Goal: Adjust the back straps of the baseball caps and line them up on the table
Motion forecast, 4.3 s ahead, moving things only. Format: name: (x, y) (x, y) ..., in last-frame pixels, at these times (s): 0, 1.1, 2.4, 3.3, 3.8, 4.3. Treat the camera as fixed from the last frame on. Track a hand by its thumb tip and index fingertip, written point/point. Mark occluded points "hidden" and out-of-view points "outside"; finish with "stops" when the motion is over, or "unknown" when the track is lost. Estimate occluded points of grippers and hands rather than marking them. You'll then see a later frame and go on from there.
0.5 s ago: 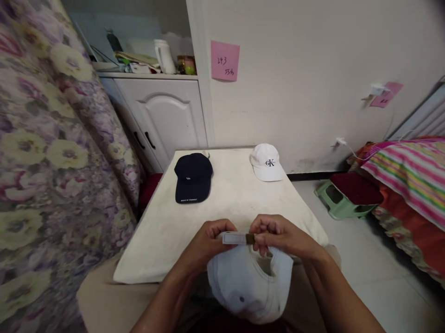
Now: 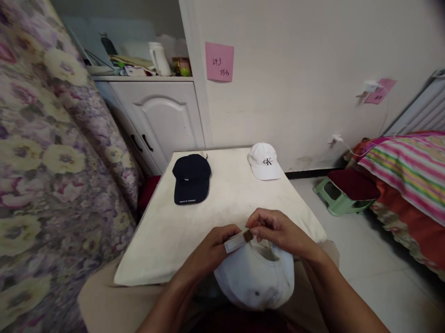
light blue baseball cap: (254, 274) (261, 273) (252, 262) (246, 229) (241, 229) (238, 230)
left hand: (246, 240)/(242, 249) (255, 238)/(256, 242) (234, 221)/(233, 228) (218, 201)/(220, 200) (217, 194)/(225, 190) (218, 205)/(221, 201)
right hand: (252, 231)/(250, 229) (261, 222)/(260, 221) (283, 236)/(270, 228) (259, 195)/(254, 190) (260, 198)/(255, 197) (255, 196)/(250, 195)

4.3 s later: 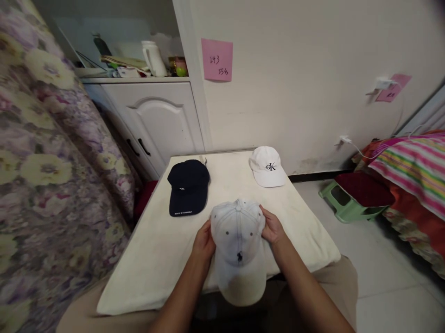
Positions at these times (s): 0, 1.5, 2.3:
light blue baseball cap: (238, 248) (248, 231) (181, 165)
left hand: (217, 218)/(220, 213) (238, 265)/(238, 243) (169, 178)/(168, 168)
right hand: (257, 207)/(252, 206) (270, 205)/(264, 204) (259, 211)/(258, 206)

